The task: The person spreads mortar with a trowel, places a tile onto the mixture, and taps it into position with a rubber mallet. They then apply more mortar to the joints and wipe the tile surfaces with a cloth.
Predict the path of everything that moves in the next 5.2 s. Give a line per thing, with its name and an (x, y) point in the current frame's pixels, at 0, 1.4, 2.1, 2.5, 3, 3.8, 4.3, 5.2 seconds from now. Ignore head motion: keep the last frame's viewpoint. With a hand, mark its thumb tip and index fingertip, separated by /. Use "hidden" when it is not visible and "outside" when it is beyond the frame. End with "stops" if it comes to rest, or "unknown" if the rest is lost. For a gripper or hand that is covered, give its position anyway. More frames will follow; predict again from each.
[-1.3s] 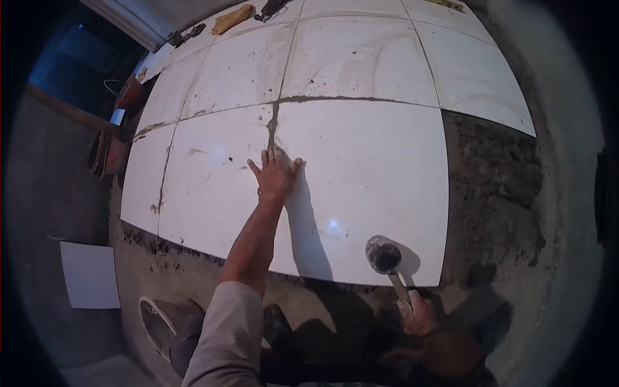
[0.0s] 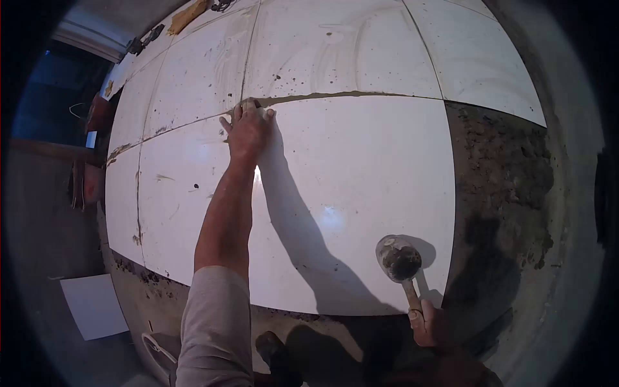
rubber mallet with wooden handle: (405, 276) (366, 227) (288, 165) (282, 165) (287, 178) (326, 198) (441, 241) (479, 244)
left hand: (270, 113)/(250, 103) (282, 181)/(242, 168) (284, 204)/(241, 177) (284, 205)/(240, 179) stops
right hand: (410, 314)/(419, 315) (382, 273)/(393, 269) (312, 213)/(329, 216) (303, 206)/(320, 210) (307, 209)/(325, 211) (344, 241)/(348, 246) (432, 287)/(420, 294) (473, 278)/(453, 287)

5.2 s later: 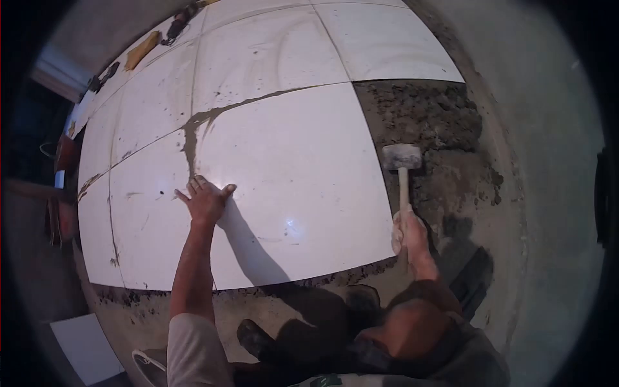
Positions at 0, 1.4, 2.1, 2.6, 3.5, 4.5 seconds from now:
rubber mallet with wooden handle: (403, 177) (308, 220) (342, 296) (331, 286) (248, 140) (278, 131)
left hand: (233, 187)/(195, 177) (232, 186)/(194, 176) (207, 229)/(203, 212) (221, 282)/(208, 249) (219, 285)/(212, 259) (220, 286)/(212, 260)
right hand: (409, 207)/(396, 222) (327, 255)/(338, 251) (364, 315)/(378, 309) (357, 304)/(368, 299) (269, 173)/(284, 174) (299, 169)/(313, 169)

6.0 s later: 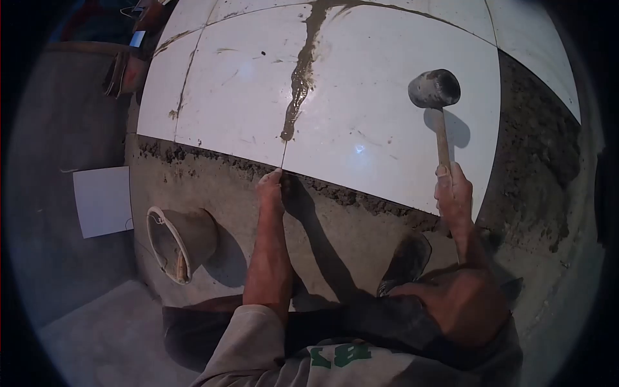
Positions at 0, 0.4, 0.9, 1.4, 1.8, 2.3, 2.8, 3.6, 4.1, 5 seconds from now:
rubber mallet with wooden handle: (438, 114) (435, 123) (481, 157) (446, 276) (439, 288) hidden hidden hidden hidden (421, 294)
folded mortar-stained cloth: hidden hidden (527, 320) (527, 320) (527, 320) (527, 320) (527, 320) (527, 320) (527, 320) (471, 332)
left hand: (279, 169)/(282, 172) (284, 166)/(290, 170) (277, 166)/(281, 168) (277, 166)/(282, 170) (266, 169)/(276, 171) (274, 164)/(280, 171) (257, 176)/(264, 182) (254, 160)/(266, 172) (303, 132)/(300, 128) (353, 130)/(351, 122)
right hand: (441, 168)/(440, 180) (443, 180)/(444, 189) (483, 219)/(483, 225) (440, 325)/(440, 324) (433, 318)/(434, 320) (452, 256)/(457, 262) (441, 244)/(447, 252) (437, 235)/(443, 241) (443, 227)/(447, 227) (464, 330)/(461, 334)

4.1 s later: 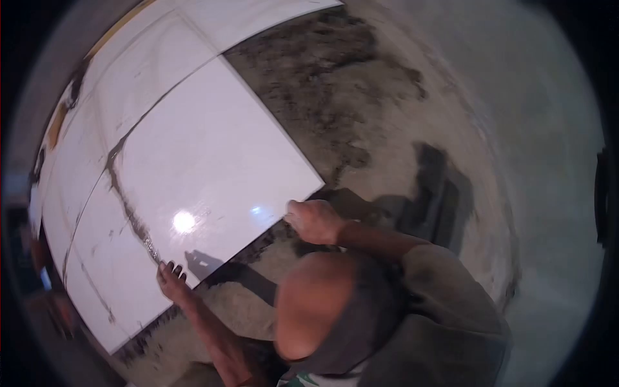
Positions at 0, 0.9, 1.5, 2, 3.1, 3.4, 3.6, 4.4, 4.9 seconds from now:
folded mortar-stained cloth: (446, 211) (442, 223) (382, 87) (186, 58) (103, 142) (96, 163) (96, 172) stops
left hand: (161, 265)/(163, 263) (169, 239)/(171, 232) (134, 258)/(137, 253) (142, 323)/(134, 315) (127, 299)/(129, 295) (132, 306)/(132, 302) (133, 305)/(133, 301) (106, 169)/(98, 157) (103, 170)/(103, 166)
right hand: (289, 219)/(295, 214) (440, 227)/(444, 230) (393, 104)/(402, 98) (202, 53)/(210, 45) (123, 129)/(128, 125) (112, 143)/(112, 142) (110, 150)/(109, 150) (114, 155)/(109, 152) (114, 158)/(116, 155)

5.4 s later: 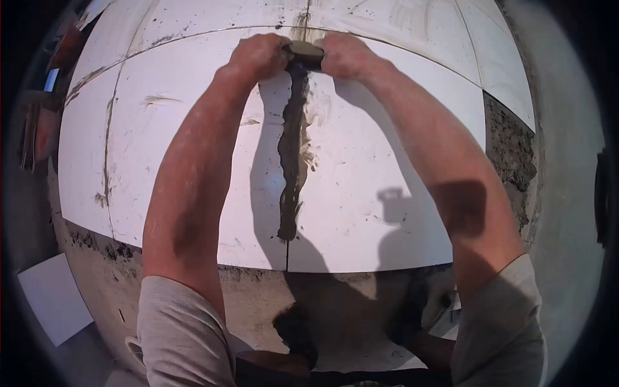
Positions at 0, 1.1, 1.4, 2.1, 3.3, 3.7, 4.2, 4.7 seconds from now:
folded mortar-stained cloth: (306, 52) (303, 188) (305, 211) (303, 244) (302, 277) (294, 292) (261, 302) (272, 298)
left hand: (287, 55)/(284, 50) (282, 189)/(277, 187) (281, 212)/(275, 213) (284, 249)/(277, 246) (285, 284)/(280, 278) (273, 301)/(268, 297) (251, 302)/(240, 284) (234, 301)/(224, 287)
right hand: (327, 60)/(320, 57) (332, 195)/(322, 188) (328, 222)/(321, 212) (327, 255)/(319, 244) (322, 285)/(318, 274) (312, 304)/(313, 289) (266, 327)/(276, 288) (294, 304)/(287, 291)

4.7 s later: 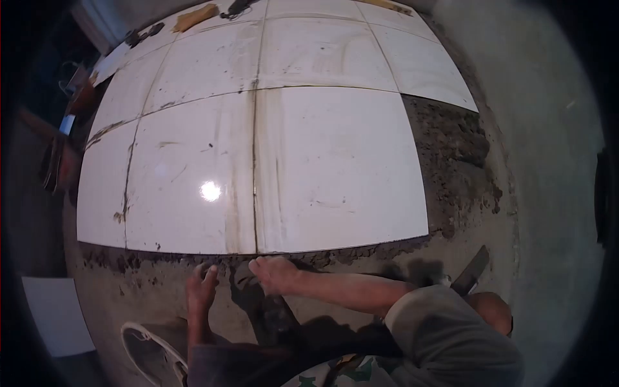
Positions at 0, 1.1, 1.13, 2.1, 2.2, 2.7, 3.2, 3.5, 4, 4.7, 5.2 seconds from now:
folded mortar-stained cloth: (246, 275) (403, 90) (402, 89) (251, 79) (245, 80) (234, 99) (244, 156) (243, 189) (246, 233) (257, 280) (290, 290)
left hand: (214, 270)/(209, 267) (208, 241)/(203, 239) (208, 241)/(203, 238) (193, 250)/(191, 248) (193, 252)/(192, 249) (197, 251)/(195, 248) (201, 251)/(199, 245) (205, 250)/(203, 245) (208, 251)/(205, 244) (199, 260)/(196, 252) (201, 257)/(197, 250)
right hand: (264, 282)/(257, 268) (401, 87)/(410, 87) (400, 87)/(408, 88) (256, 86)/(260, 82) (250, 86)/(252, 82) (240, 98)/(234, 98) (258, 153)/(246, 150) (259, 187)/(246, 182) (261, 233)/(249, 226) (278, 286)/(264, 272) (303, 288)/(289, 275)

